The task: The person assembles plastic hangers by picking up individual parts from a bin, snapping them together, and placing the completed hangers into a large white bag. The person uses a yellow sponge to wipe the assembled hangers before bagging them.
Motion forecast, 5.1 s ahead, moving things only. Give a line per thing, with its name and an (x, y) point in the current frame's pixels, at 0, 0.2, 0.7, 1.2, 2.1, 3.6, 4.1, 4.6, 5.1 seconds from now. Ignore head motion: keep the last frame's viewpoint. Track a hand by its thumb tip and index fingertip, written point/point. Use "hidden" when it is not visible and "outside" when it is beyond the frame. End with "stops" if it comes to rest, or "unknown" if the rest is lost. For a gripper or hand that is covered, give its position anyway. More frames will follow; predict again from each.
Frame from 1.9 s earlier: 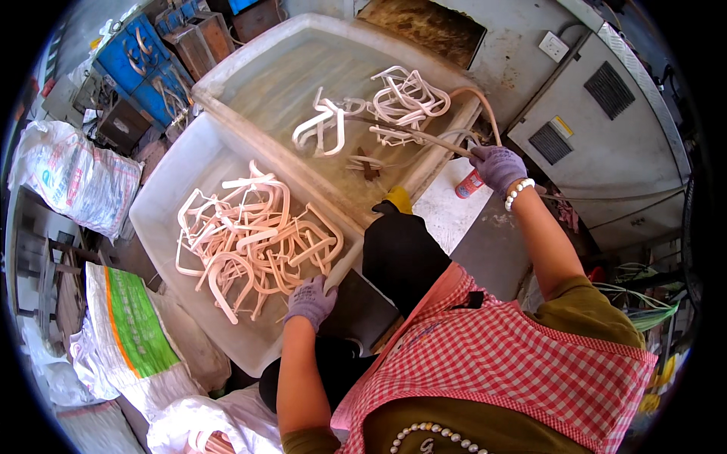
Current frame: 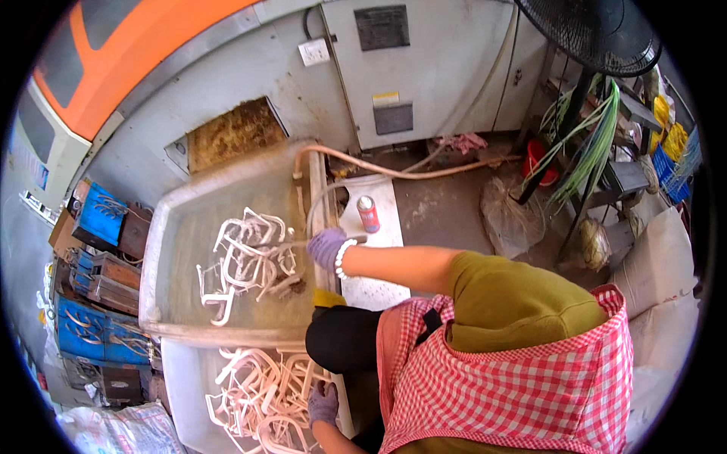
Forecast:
long wooden hooked stick: (298, 243) (320, 253) (305, 285) (313, 261) (415, 211) (482, 216) (491, 183) (501, 199) (497, 188)
pink rag: (460, 143) (460, 143) (460, 143) (460, 143) (460, 143) (460, 143) (449, 142) stops
tangle of pale plastic handles: (257, 250) (249, 263) (249, 265) (254, 262) (259, 256) stops
left hand: (333, 386)/(324, 384) (339, 403)/(330, 402) (338, 403)/(331, 403) (340, 405)/(334, 406) (329, 404)/(328, 406) (323, 413)/(326, 415) stops
right hand: (324, 255)/(324, 253) (345, 264)/(344, 261) (332, 293)/(331, 287) (341, 275)/(339, 271) (460, 248)/(463, 248) (492, 247)/(491, 253) (497, 205)/(500, 213) (513, 224)/(517, 225) (506, 216)/(509, 222)

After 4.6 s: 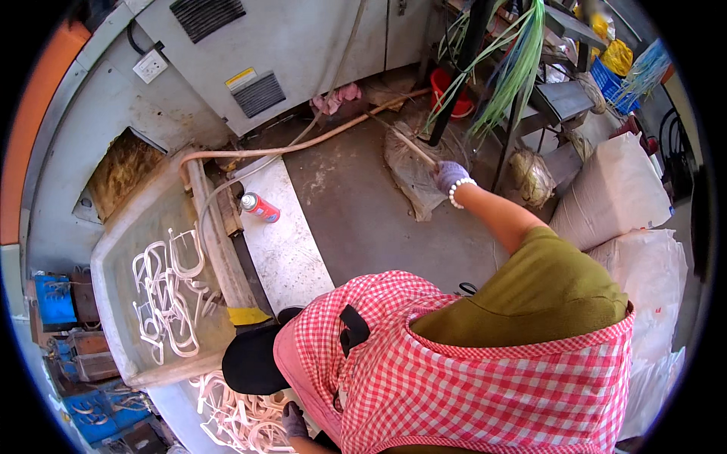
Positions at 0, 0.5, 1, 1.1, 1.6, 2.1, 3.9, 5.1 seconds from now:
long wooden hooked stick: (411, 145) (405, 134) (383, 154) (383, 154) (401, 152) (410, 166) (392, 182) (288, 257)
pink rag: (336, 99) (336, 97) (322, 108) (322, 109) (336, 100) (338, 101) (335, 102) (332, 104)
left hand: (290, 402)/(293, 400) (292, 405)/(295, 405) (289, 404)/(293, 404) (287, 405)/(294, 404) (288, 404)/(291, 404) (287, 404)/(289, 404) (293, 405)/(300, 407) (303, 409)/(304, 409)
right hand: (431, 172)/(437, 171) (420, 165)/(427, 169) (406, 185)/(410, 183) (409, 185)/(412, 185) (410, 175)/(415, 181) (419, 195)/(421, 204) (404, 221)/(407, 229) (366, 269)/(374, 263)

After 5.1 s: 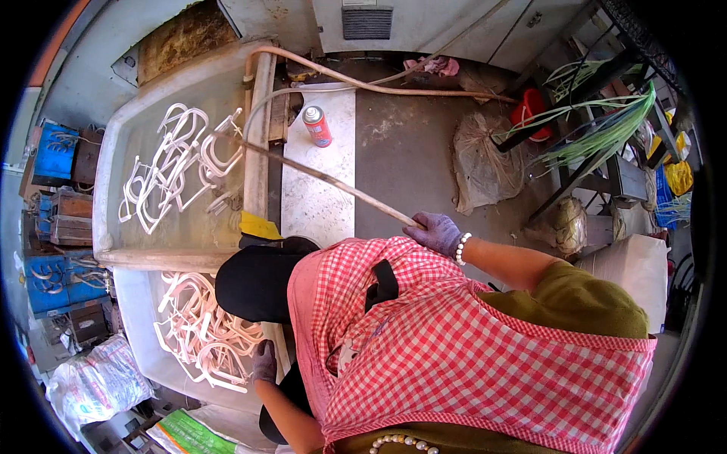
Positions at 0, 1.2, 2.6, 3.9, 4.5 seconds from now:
long wooden hooked stick: (335, 183) (308, 156) (140, 213) (158, 251) (119, 277)
pale molded handle pair on a runner: hidden hidden (119, 221) (142, 240) (98, 262)
left hand: (269, 341)/(268, 341) (240, 358)/(239, 356) (205, 357)/(199, 352) (210, 346)/(202, 343) (212, 344)/(206, 342)
right hand: (408, 229)/(415, 228) (371, 218)/(366, 208) (220, 155)/(225, 148) (209, 203)/(211, 195) (182, 208)/(188, 209)

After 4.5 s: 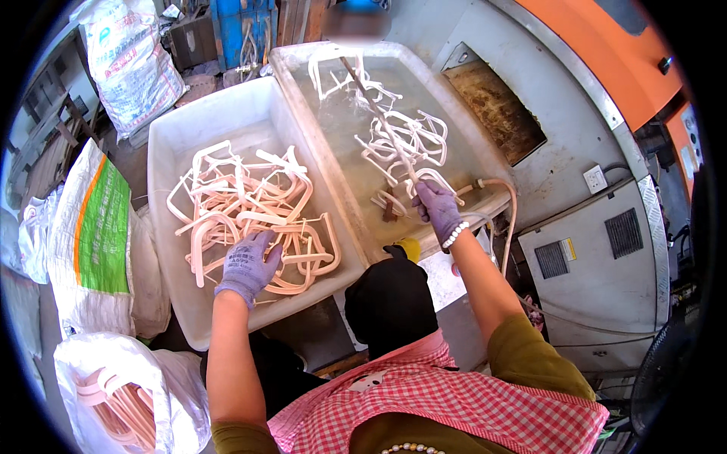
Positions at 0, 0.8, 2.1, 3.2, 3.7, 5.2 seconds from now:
long wooden hooked stick: (392, 136) (396, 213) (421, 286) (320, 253) (327, 270) (327, 270)
pale molded handle pair on a runner: (337, 75) (217, 199) (213, 207) hidden hidden hidden
left hand: (278, 248)/(270, 236) (252, 249)/(240, 241) (257, 249)/(244, 240) (163, 254)/(156, 250) (181, 245)/(174, 245) (229, 235)/(206, 232)
right hand: (419, 184)/(413, 188) (502, 253)/(499, 237) (506, 316)/(485, 298) (348, 265)/(344, 245) (253, 284)/(260, 271) (293, 150)/(277, 154)

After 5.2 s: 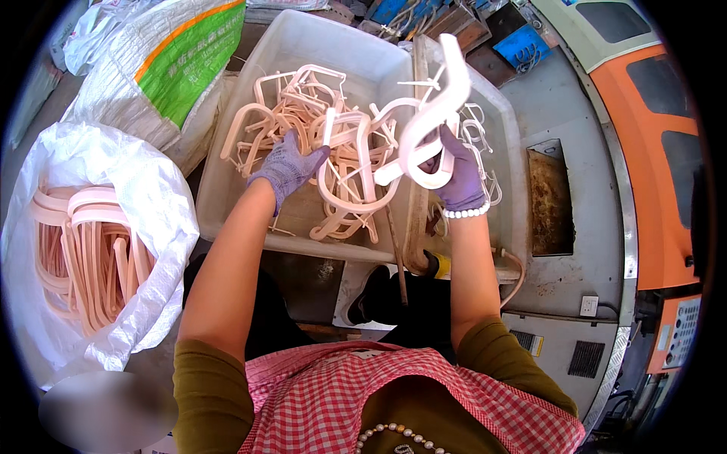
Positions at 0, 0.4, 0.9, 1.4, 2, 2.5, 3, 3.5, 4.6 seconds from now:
pale pink U-shaped plastic handle: (346, 202) (351, 204) (298, 194) (291, 180) (296, 185) (276, 110) (308, 131) (321, 124) (376, 149)
pale pink U-shaped plastic handle: (420, 136) (428, 140) (390, 224) (409, 201) (436, 159) (476, 126) (394, 185) (378, 201) (395, 148)
thin plastic sprue: (420, 86) (428, 87) (340, 124) (344, 106) (386, 98) (368, 66) (365, 98) (392, 110) (415, 184)
left hand: (327, 150)/(296, 132) (337, 157)/(322, 145) (296, 124)/(280, 125) (279, 101)/(274, 108) (294, 102)/(288, 108) (330, 143)/(323, 140) (362, 146)/(366, 146) (379, 185)/(384, 173) (365, 164)/(380, 117)
right hand: (447, 129)/(428, 121) (458, 129)/(437, 122) (418, 166)/(407, 169) (466, 145)/(443, 142) (446, 137)/(445, 135) (399, 150)/(409, 144) (383, 158)/(380, 156) (419, 158)/(415, 153) (413, 189)/(401, 182)

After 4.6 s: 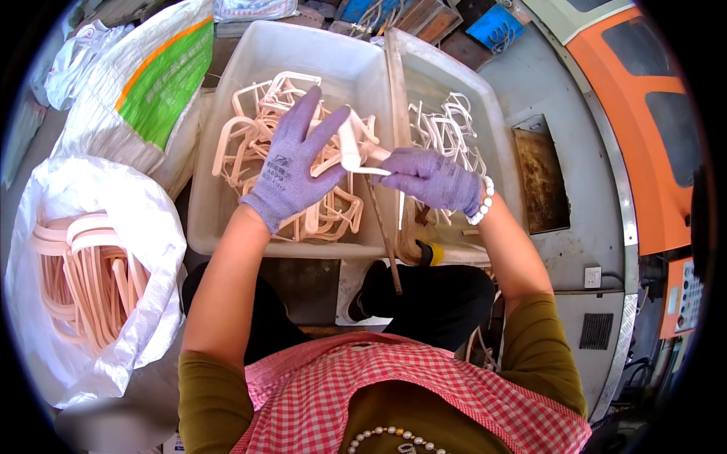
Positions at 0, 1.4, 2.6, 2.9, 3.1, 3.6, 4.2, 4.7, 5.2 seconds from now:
pale pink U-shaped plastic handle: (348, 145) (295, 208) (312, 183) (282, 189) (334, 209) (307, 241) (323, 216) (231, 161) (231, 162)
pale pink U-shaped plastic handle: (366, 142) (391, 190) (329, 253) (346, 210) (362, 209) (320, 235) (336, 209) (242, 152) (241, 156)
thin plastic sprue: (392, 175) (444, 132) (437, 118) (443, 116) (411, 114) (383, 145) hidden hidden hidden
left hand: (339, 161)/(347, 114) (278, 112)/(292, 118) (324, 132)/(341, 145) (296, 118)/(300, 121) (367, 166)/(370, 156) (347, 160)/(347, 166) (347, 143)/(348, 143) (212, 104)/(212, 99) (211, 104)/(209, 102)
right hand: (390, 180)/(379, 174) (449, 117)/(430, 112) (442, 97)/(420, 96) (448, 98)/(429, 96) (418, 97)/(405, 98) (366, 151)/(364, 146) unknown

